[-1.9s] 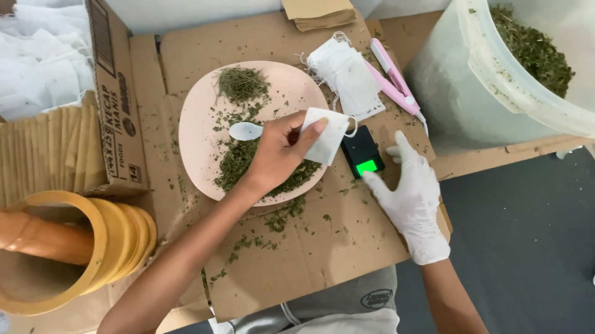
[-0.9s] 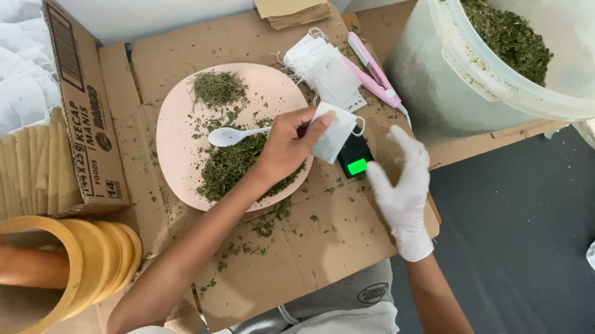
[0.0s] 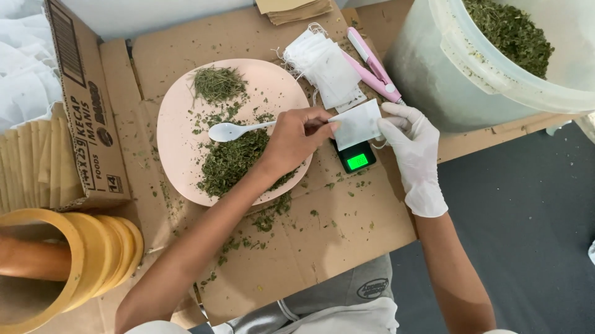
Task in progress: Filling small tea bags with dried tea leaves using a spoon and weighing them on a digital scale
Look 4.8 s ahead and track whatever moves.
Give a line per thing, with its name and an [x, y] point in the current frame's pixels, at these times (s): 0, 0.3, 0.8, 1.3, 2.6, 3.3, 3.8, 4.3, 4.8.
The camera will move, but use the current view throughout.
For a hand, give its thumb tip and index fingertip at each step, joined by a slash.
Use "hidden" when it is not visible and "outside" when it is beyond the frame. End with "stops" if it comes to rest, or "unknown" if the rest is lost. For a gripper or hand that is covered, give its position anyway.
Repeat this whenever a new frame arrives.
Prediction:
white drawstring tea bag: [357, 123] [359, 123] [358, 125] [357, 127] [357, 127] [254, 95] [104, 27] outside outside
left hand: [334, 126]/[337, 129] [333, 123]/[337, 125] [331, 123]/[331, 124] [330, 122]/[330, 118] [328, 123]/[330, 117] [239, 72]/[244, 79] unknown
right hand: [378, 123]/[383, 106] [380, 122]/[387, 104] [381, 122]/[389, 103] [397, 115]/[399, 103] [381, 121]/[392, 109] [279, 76]/[274, 53] [129, 2]/[132, 17] outside outside

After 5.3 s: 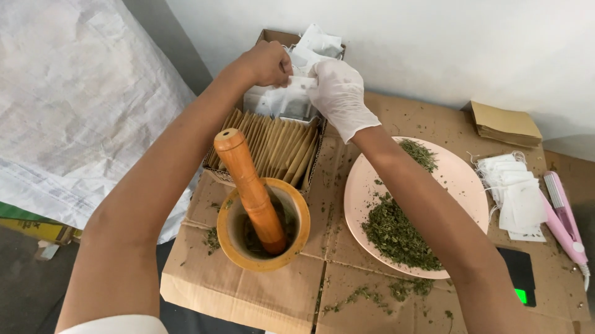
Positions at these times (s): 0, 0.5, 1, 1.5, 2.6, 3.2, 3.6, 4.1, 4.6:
white drawstring tea bag: hidden hidden hidden hidden [527, 200] [558, 199] [579, 196] [515, 185] [462, 188]
left hand: [288, 83]/[288, 83] [284, 83]/[289, 86] [287, 65]/[291, 72] [368, 45]/[355, 51] [502, 205]/[514, 192] [548, 194]/[541, 190] [562, 190]/[552, 190] [512, 206]/[499, 211] [463, 215]/[464, 214]
right hand: [317, 88]/[315, 85] [317, 89]/[310, 87] [326, 77]/[318, 71] [394, 91]/[389, 85] [527, 211]/[546, 206] [555, 201]/[572, 194] [585, 206]/outside [509, 208]/[525, 203] [471, 216]/[473, 209]

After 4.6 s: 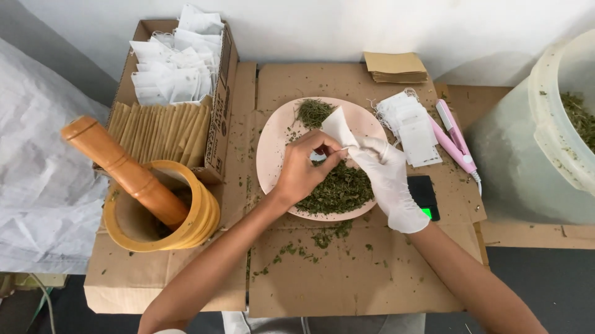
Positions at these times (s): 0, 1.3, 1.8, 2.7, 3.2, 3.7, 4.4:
white drawstring tea bag: [339, 129] [324, 148] [323, 148] [324, 153] [323, 152] [323, 153] [326, 145]
left hand: [343, 153]/[342, 151] [320, 143]/[321, 141] [324, 146]/[321, 142] [323, 147]/[323, 147] [324, 144]/[330, 145] [324, 140]/[333, 139] [328, 147]/[327, 131]
right hand: [349, 151]/[349, 145] [344, 152]/[343, 145] [335, 150]/[342, 135] [333, 158]/[340, 154] [333, 153]/[334, 151] [334, 158]/[332, 157] [338, 151]/[333, 146]

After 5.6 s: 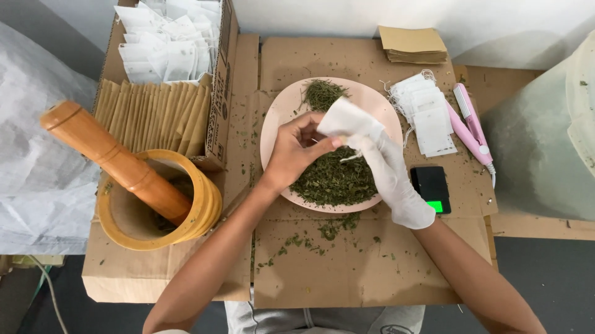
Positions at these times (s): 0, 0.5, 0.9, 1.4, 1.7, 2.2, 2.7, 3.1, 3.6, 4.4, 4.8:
white drawstring tea bag: [348, 122] [347, 129] [334, 152] [341, 134] [338, 141] [332, 144] [317, 125] [298, 135] [305, 138] stops
white plastic spoon: hidden hidden [360, 145] hidden hidden hidden [341, 143] [341, 137] [361, 124] [368, 128] [367, 128]
left hand: [348, 143]/[342, 121] [356, 159]/[350, 161] [338, 131]/[341, 134] [354, 160]/[342, 103] [347, 162]/[346, 125] [337, 149]/[339, 134] [322, 131]/[322, 110] [305, 144]/[298, 123] [310, 149]/[305, 125] [312, 154]/[308, 123] [312, 155]/[308, 122]
right hand: [355, 135]/[340, 143] [357, 147]/[336, 132] [364, 148]/[330, 123] [356, 140]/[353, 145] [355, 153]/[339, 137] [362, 159]/[342, 145] [351, 141]/[354, 129] [362, 137]/[364, 139] [386, 124]/[394, 115] [391, 116]/[379, 116] [395, 114]/[386, 117]

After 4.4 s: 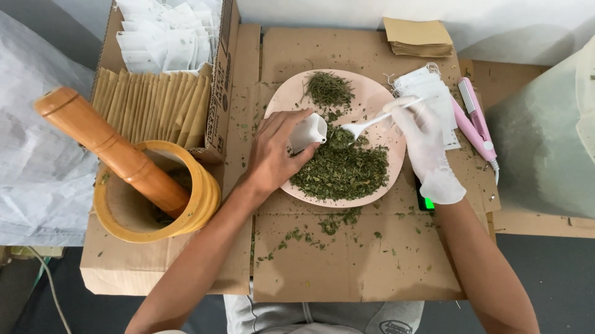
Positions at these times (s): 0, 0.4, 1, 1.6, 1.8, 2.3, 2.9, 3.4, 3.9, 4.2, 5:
white plastic spoon: [372, 122] [371, 122] [367, 125] [367, 110] [358, 110] [359, 119] [358, 116] [369, 132] [356, 133] [363, 120] [358, 117]
left hand: [314, 147]/[311, 115] [314, 148]/[311, 115] [316, 148]/[313, 114] [316, 150]/[312, 115] [317, 150]/[313, 115] [314, 146]/[308, 113] [310, 138]/[299, 104] [311, 140]/[301, 107] stops
right hand: [396, 109]/[384, 109] [400, 107]/[391, 110] [396, 109]/[387, 112] [401, 88]/[393, 93] [388, 89]/[378, 97] [392, 114]/[381, 111] [387, 102]/[376, 102] [381, 109]/[373, 112] [371, 111]/[382, 126] [389, 106]/[380, 105] [385, 107]/[374, 109]

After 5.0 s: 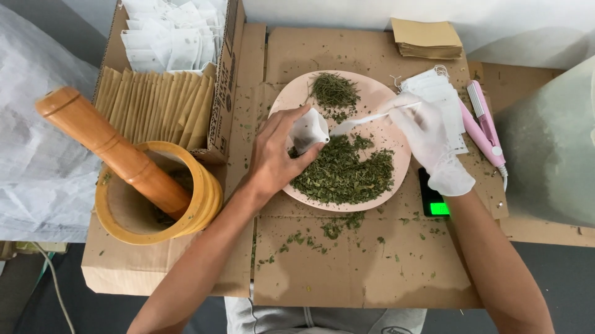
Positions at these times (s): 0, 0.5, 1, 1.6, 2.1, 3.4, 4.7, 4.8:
white drawstring tea bag: [310, 131] [310, 131] [315, 136] [321, 142] [316, 139] [308, 130] [315, 139] [314, 139]
white plastic spoon: [364, 120] [365, 129] [379, 116] [360, 132] [368, 127] [359, 128] [352, 138] [351, 139]
left hand: [319, 148]/[308, 109] [319, 149]/[308, 111] [323, 155]/[315, 114] [329, 157]/[326, 123] [325, 153]/[320, 116] [320, 145]/[308, 105] [326, 157]/[320, 117] [325, 154]/[319, 115]
right hand: [392, 110]/[381, 112] [391, 111]/[377, 116] [418, 101]/[406, 108] [385, 126]/[374, 128] [405, 122]/[395, 121] [384, 111]/[373, 113] [379, 136]/[365, 137] [372, 140]/[363, 141]

